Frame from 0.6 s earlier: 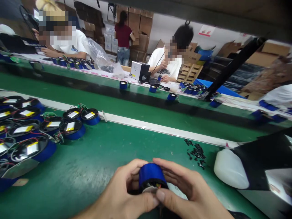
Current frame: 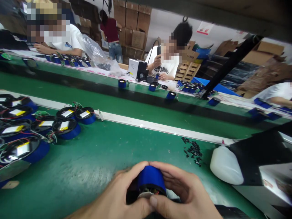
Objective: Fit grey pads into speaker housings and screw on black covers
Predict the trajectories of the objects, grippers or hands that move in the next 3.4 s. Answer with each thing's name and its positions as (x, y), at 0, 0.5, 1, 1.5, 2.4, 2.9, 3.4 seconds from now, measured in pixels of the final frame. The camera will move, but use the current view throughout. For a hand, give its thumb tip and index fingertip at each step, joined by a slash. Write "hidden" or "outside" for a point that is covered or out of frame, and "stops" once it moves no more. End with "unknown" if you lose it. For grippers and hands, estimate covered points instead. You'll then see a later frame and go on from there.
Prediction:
blue round speaker housing: (151, 184) (150, 186) (146, 182) (144, 178) (141, 174) (141, 168) (140, 167)
grey pad: (146, 196) (145, 197) (146, 191) (145, 188) (143, 171) (143, 165) (141, 166)
left hand: (158, 197)/(156, 168) (156, 195)/(153, 168) (152, 190)/(153, 172) (150, 185)/(148, 161) (143, 163)/(141, 165) (144, 159)/(140, 166) (139, 171)/(148, 157)
right hand: (151, 197)/(150, 164) (149, 194)/(150, 165) (151, 185)/(150, 163) (150, 186)/(147, 158) (141, 185)/(141, 157) (144, 182)/(141, 161) (144, 182)/(141, 162)

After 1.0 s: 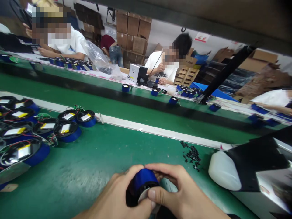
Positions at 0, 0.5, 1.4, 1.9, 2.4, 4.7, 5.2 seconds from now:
blue round speaker housing: (146, 187) (143, 182) (141, 178) (141, 173) stops
grey pad: (145, 196) (144, 193) (143, 175) (142, 170) (140, 171) stops
left hand: (151, 195)/(153, 177) (149, 190)/(147, 165) (143, 167)/(140, 169) (144, 163)/(140, 171) (138, 176)/(147, 161) (139, 166)/(139, 161) (140, 166)/(140, 160)
right hand: (150, 190)/(149, 167) (149, 191)/(146, 163) (141, 190)/(141, 161) (144, 187)/(141, 165) (143, 187)/(141, 166) unknown

